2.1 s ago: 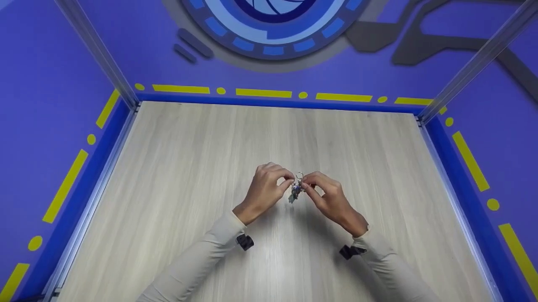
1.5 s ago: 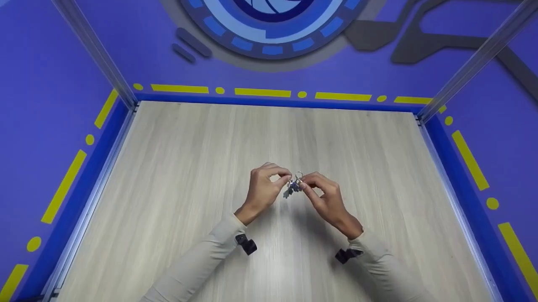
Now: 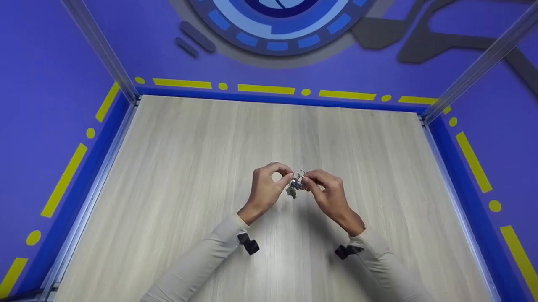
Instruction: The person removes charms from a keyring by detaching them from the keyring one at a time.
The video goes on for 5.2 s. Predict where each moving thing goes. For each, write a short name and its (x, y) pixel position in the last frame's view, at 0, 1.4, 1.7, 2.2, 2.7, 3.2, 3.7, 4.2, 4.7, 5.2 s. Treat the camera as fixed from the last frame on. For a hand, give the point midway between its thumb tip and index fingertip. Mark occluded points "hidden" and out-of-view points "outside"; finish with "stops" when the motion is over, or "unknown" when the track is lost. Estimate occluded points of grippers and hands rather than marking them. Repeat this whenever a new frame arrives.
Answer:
metal keyring with pale charm: (294, 185) (294, 186) (294, 185) (295, 184) (293, 188) (293, 188) (292, 182) (284, 179) (281, 181) (280, 182)
light blue charm with ring: hidden hidden hidden hidden hidden hidden (295, 189) (287, 197) (288, 183) (288, 175)
left hand: (296, 177) (294, 183) (296, 180) (296, 181) (296, 183) (295, 182) (294, 177) (287, 175) stops
right hand: (306, 182) (304, 188) (302, 189) (304, 185) (303, 186) (304, 187) (304, 189) (295, 193) (294, 176) (296, 166)

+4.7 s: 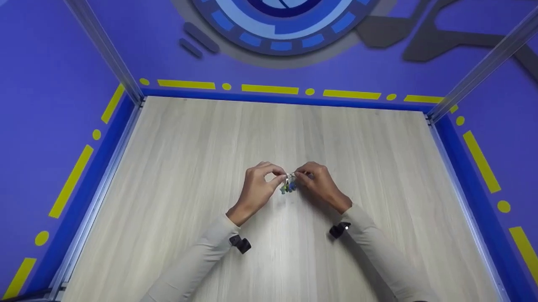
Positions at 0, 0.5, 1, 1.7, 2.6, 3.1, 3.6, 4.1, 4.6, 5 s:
metal keyring with pale charm: (286, 181) (285, 183) (288, 182) (291, 183) (295, 183) stops
light blue charm with ring: (293, 184) (292, 176) (293, 174) stops
dark green charm with ring: (287, 187) (286, 186) (290, 185) (292, 187) (295, 188) (298, 188) stops
right hand: (298, 177) (300, 166) (301, 165) (298, 186) (303, 188) (306, 183) stops

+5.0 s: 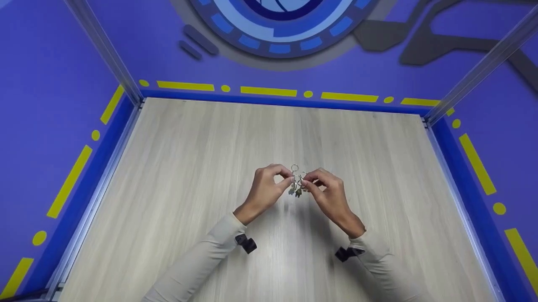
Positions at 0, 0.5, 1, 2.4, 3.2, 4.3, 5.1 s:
left hand: (297, 181) (296, 182) (296, 182) (304, 190) (299, 181) (304, 187) (302, 187)

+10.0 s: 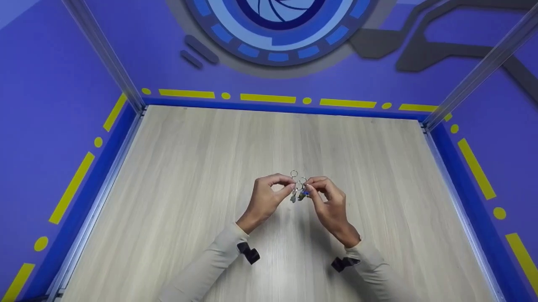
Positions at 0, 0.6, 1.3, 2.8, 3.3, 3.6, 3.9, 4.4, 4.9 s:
dark green charm with ring: (302, 195) (299, 196) (315, 192) (317, 186) stops
right hand: (310, 191) (307, 193) (319, 192) (319, 178) (317, 177) (312, 180) (304, 188) (295, 197) (298, 199)

